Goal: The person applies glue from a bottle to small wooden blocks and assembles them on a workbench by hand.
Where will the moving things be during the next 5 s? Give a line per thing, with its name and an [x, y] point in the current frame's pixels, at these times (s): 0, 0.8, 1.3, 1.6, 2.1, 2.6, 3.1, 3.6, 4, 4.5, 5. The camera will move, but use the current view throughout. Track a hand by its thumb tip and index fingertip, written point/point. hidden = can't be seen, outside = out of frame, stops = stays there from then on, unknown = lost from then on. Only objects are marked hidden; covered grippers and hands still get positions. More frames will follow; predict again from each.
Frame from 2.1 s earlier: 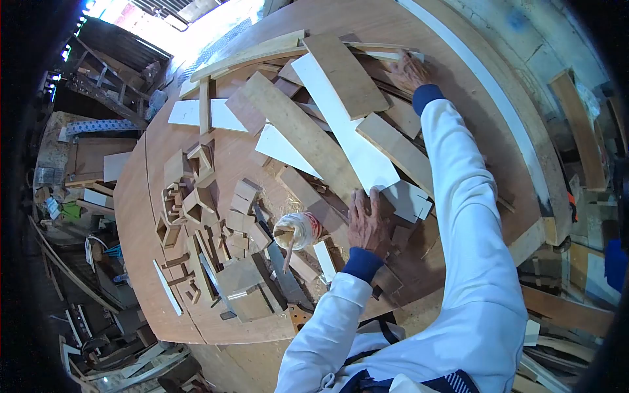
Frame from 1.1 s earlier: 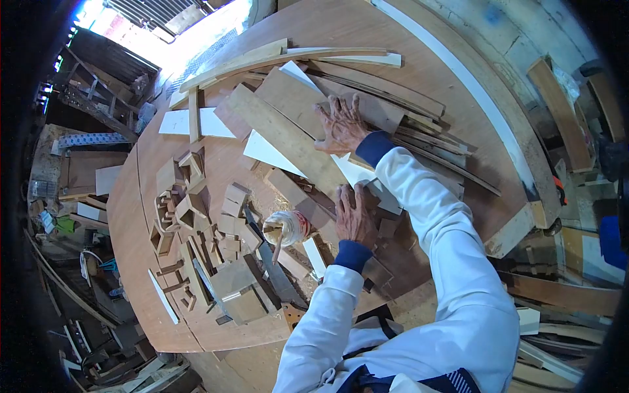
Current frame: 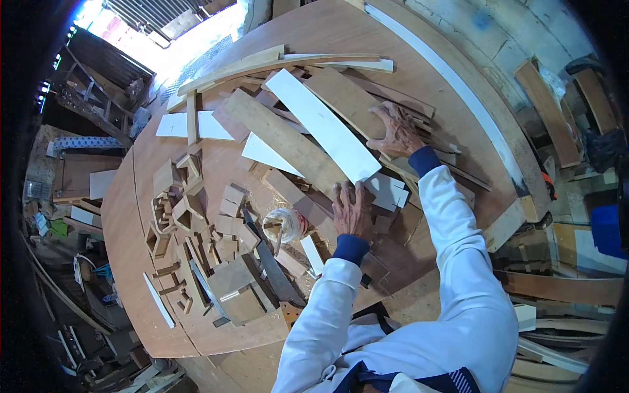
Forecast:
wide brown plywood board: [354, 106] [364, 121] [364, 121] [364, 121] [364, 121] [364, 121] [364, 121] [364, 121] hidden hidden hidden
long thin plywood strip: [387, 92] [382, 90] [383, 83] [410, 85] [416, 134] [414, 184] [414, 184] [414, 184] [414, 184] [414, 184] hidden
left hand: [367, 209]/[357, 183] [367, 209]/[359, 183] [366, 210]/[359, 184] [366, 210]/[359, 183] [383, 270]/[385, 245] [290, 312]/[285, 301] [208, 305]/[196, 297] [212, 279]/[206, 266] [217, 302]/[207, 285] [226, 310]/[210, 297] [234, 303]/[222, 287]
right hand: [374, 141]/[375, 108] [403, 107]/[403, 92] [422, 108]/[427, 96] [450, 128]/[457, 118] [443, 154]/[444, 151] [387, 232]/[391, 232] [315, 288]/[312, 281] [282, 307]/[285, 311] [291, 298]/[288, 295] [257, 306]/[255, 294] [280, 287]/[283, 277]

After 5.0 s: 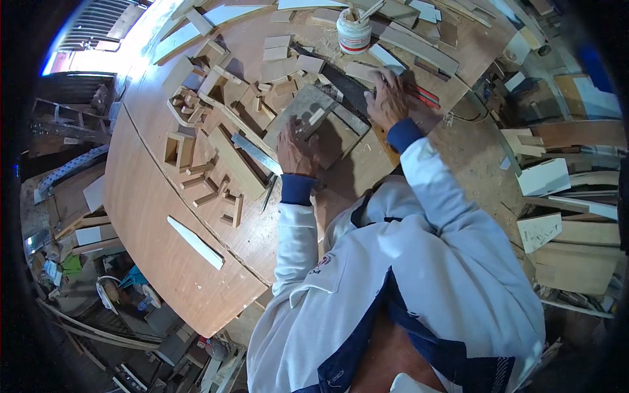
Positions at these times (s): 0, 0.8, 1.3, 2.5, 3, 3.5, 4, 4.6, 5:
longer rectangular plywood block: [365, 73] [337, 116] [337, 116] [334, 116] [334, 117] [333, 117] [333, 116] [333, 123] [335, 126]
left hand: [315, 138]/[296, 117] [316, 139]/[299, 114] [316, 139]/[299, 114] [319, 157]/[296, 147] [318, 157]/[286, 147] [315, 158]/[283, 147] [314, 157]/[282, 146] [317, 127]/[312, 114] [317, 126]/[317, 117]
right hand: [369, 90]/[371, 72] [352, 117]/[352, 115] [341, 128]/[341, 110] [343, 131]/[342, 113] [344, 130]/[342, 113] [343, 132]/[341, 114] [341, 128]/[343, 113] [348, 140]/[349, 125] [346, 141]/[346, 121]

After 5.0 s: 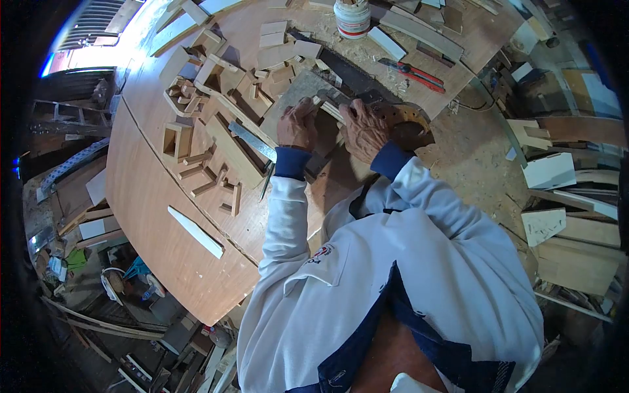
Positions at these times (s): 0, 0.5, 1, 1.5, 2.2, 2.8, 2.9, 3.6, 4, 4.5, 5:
longer rectangular plywood block: [333, 112] [330, 112] [329, 112] [331, 113] [332, 115] [336, 119] [335, 119] [317, 142] [315, 141] [314, 139] [336, 125]
left hand: [313, 113]/[313, 103] [312, 113]/[313, 103] [313, 114]/[314, 103] [314, 113]/[312, 99] [311, 121]/[305, 96] [300, 142]/[281, 118] [300, 140]/[282, 117] [302, 142]/[282, 120] [302, 144]/[289, 122] stops
right hand: [344, 128]/[344, 108] [339, 128]/[340, 109] [336, 128]/[339, 104] [341, 133]/[344, 109] [338, 131]/[346, 106] [343, 133]/[351, 113] [344, 134]/[351, 117] [328, 154]/[334, 142] [324, 153]/[330, 142] [322, 155]/[326, 139] [340, 138]/[345, 130]

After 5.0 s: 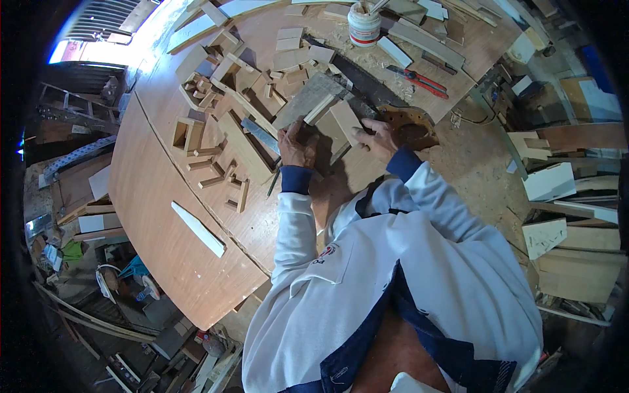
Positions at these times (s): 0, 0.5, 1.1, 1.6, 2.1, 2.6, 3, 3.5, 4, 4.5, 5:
longer rectangular plywood block: [347, 122] [354, 111] [332, 47] [330, 41] [329, 36] stops
short plywood block: [288, 44] [288, 44] [288, 44] [288, 44] [288, 47] [306, 45] [336, 72] [338, 77] [343, 85] stops
long pale wooden plank: [245, 147] [245, 147] [245, 147] [245, 147] [245, 147] [245, 147] [245, 147] [245, 147] [241, 146] [238, 126] [357, 106]
left hand: [316, 140]/[304, 119] [316, 140]/[304, 118] [344, 153]/[293, 115] [341, 152]/[292, 117] unknown
right hand: [351, 134]/[355, 129] [358, 119]/[356, 119] [335, 53]/[341, 53] [313, 38]/[316, 27] [293, 48]/[291, 38] [310, 40]/[314, 39] [345, 63]/[343, 67] [345, 75]/[344, 77] [349, 92]/[347, 78] [350, 91]/[349, 73] [379, 84]/[389, 75]

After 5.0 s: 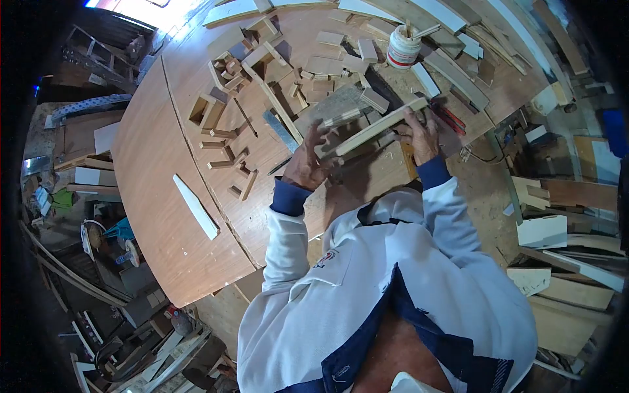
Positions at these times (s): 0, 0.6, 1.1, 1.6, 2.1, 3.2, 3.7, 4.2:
short plywood block: [374, 100] [374, 100] [374, 100] [374, 98] [373, 95] [368, 120] stops
long pale wooden plank: [381, 126] [379, 112] [380, 112] [332, 120] [271, 153] [274, 161] stops
left hand: [335, 163]/[317, 119] [332, 148]/[315, 122] [327, 143]/[315, 122] [334, 175]/[323, 150] [291, 178]/[267, 173] [350, 122]/[353, 108] [350, 122]/[352, 103] [336, 135]/[325, 102]
right hand: [407, 110]/[417, 102] [413, 96]/[427, 100] [415, 95]/[435, 99] [361, 101]/[365, 83] [383, 106]/[389, 92] [368, 137]/[377, 125] stops

